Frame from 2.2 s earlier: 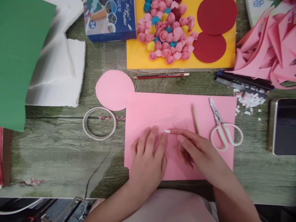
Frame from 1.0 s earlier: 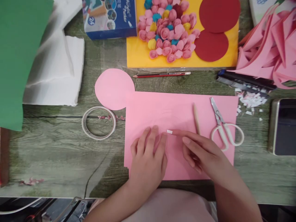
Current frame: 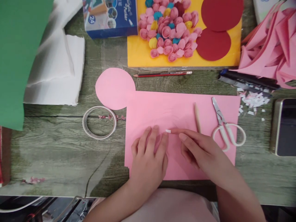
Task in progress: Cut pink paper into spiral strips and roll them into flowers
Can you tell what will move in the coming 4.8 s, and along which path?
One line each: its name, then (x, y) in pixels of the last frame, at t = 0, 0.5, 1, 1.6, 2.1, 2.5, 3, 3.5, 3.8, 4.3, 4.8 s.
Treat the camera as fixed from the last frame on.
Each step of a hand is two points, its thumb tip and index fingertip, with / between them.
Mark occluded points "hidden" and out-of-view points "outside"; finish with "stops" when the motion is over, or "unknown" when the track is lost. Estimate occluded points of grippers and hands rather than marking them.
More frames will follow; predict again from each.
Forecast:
pink paper spiral: (166, 128) (166, 128) (166, 128) (166, 128) (166, 128) (166, 128) (166, 128) (166, 128) (166, 128) (169, 127) (174, 138)
small white tape piece: (168, 131) (168, 131) (169, 132) hidden hidden hidden hidden (172, 145) (172, 145) (172, 148) (176, 166)
left hand: (163, 151)/(166, 135) (164, 150)/(167, 133) (165, 150)/(167, 134) (165, 149)/(168, 134) (166, 149)/(168, 134) (169, 150)/(169, 134) (164, 151)/(167, 134) (163, 151)/(169, 139) (159, 145)/(165, 136) (178, 128)/(184, 114) (187, 135)/(188, 123)
right hand: (180, 135)/(170, 130) (180, 135)/(170, 131) (177, 145)/(172, 134) (186, 147)/(172, 132) (183, 143)/(172, 133) (182, 143)/(171, 134) (178, 145)/(170, 134) (185, 146)/(177, 130) (191, 125)/(194, 118) (190, 127)/(188, 126) (217, 135)/(210, 129)

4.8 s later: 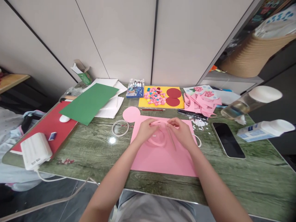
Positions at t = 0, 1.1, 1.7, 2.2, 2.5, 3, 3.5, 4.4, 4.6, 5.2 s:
left hand: (159, 125)/(160, 122) (157, 122)/(156, 124) (154, 125)/(154, 127) (154, 126)/(154, 127) (154, 126)/(155, 127) (158, 121)/(157, 124) (161, 123)/(161, 126) stops
right hand: (170, 125)/(168, 124) (165, 130)/(165, 130) (157, 135)/(160, 138) (157, 136)/(159, 138) (158, 135)/(159, 137) (171, 122)/(168, 124) (166, 125)/(168, 127) (163, 127)/(165, 127) (165, 125)/(164, 126) (168, 123)/(164, 124)

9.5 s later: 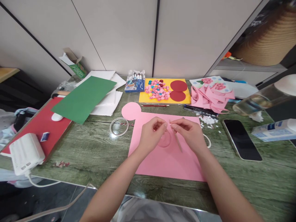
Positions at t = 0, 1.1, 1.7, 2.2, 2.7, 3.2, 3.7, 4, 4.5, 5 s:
left hand: (166, 125)/(166, 127) (167, 125)/(168, 127) (168, 126)/(168, 128) (169, 127)/(171, 128) (171, 127)/(173, 130) (169, 124)/(175, 127) (165, 125)/(166, 120) (166, 124)/(168, 123) (167, 127)/(172, 126) (171, 131)/(173, 132)
right hand: (172, 126)/(171, 125) (170, 127)/(173, 127) (170, 128)/(174, 129) (170, 127)/(175, 129) (169, 128)/(175, 129) (172, 124)/(172, 123) (173, 124)/(173, 124) (171, 125)/(174, 126) (169, 128)/(174, 129) (171, 131)/(176, 131)

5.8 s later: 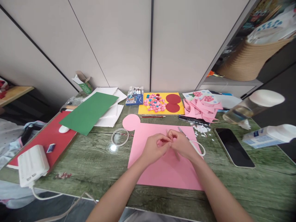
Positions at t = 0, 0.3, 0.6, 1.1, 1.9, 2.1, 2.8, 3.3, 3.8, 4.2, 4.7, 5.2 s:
pink paper spiral: (166, 146) (163, 151) (161, 147) (161, 148) (162, 145) (163, 146) (162, 148) stops
left hand: (169, 144)/(172, 144) (171, 143)/(171, 145) (163, 134)/(164, 135) (164, 135)/(167, 135) (163, 137)/(161, 124) (164, 136)/(163, 128) (169, 139)/(166, 134) (165, 136)/(163, 131) (164, 136)/(161, 129) (167, 137)/(162, 130) (169, 139)/(165, 134) (165, 135)/(161, 130)
right hand: (166, 143)/(174, 141) (166, 143)/(172, 141) (167, 136)/(171, 137) (167, 135)/(171, 136) (169, 133)/(164, 132) (169, 133)/(165, 133) (165, 137)/(169, 139) (165, 137)/(166, 138) (166, 136)/(160, 134) (167, 135)/(164, 135) (166, 137)/(168, 140) (165, 137)/(161, 134)

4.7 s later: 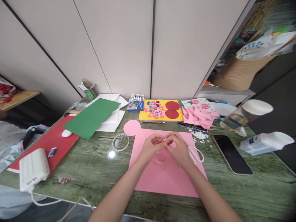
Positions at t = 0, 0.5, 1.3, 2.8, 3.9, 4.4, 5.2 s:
left hand: (168, 144)/(165, 139) (164, 141)/(160, 135) (167, 142)/(163, 137) (166, 143)/(162, 136) (163, 142)/(162, 136) (165, 142)/(163, 137) (164, 141)/(161, 134)
right hand: (165, 143)/(167, 145) (165, 142)/(161, 140) (166, 141)/(168, 143) (166, 141)/(166, 142) (165, 142)/(160, 140) (165, 142)/(165, 142) (164, 142)/(161, 141)

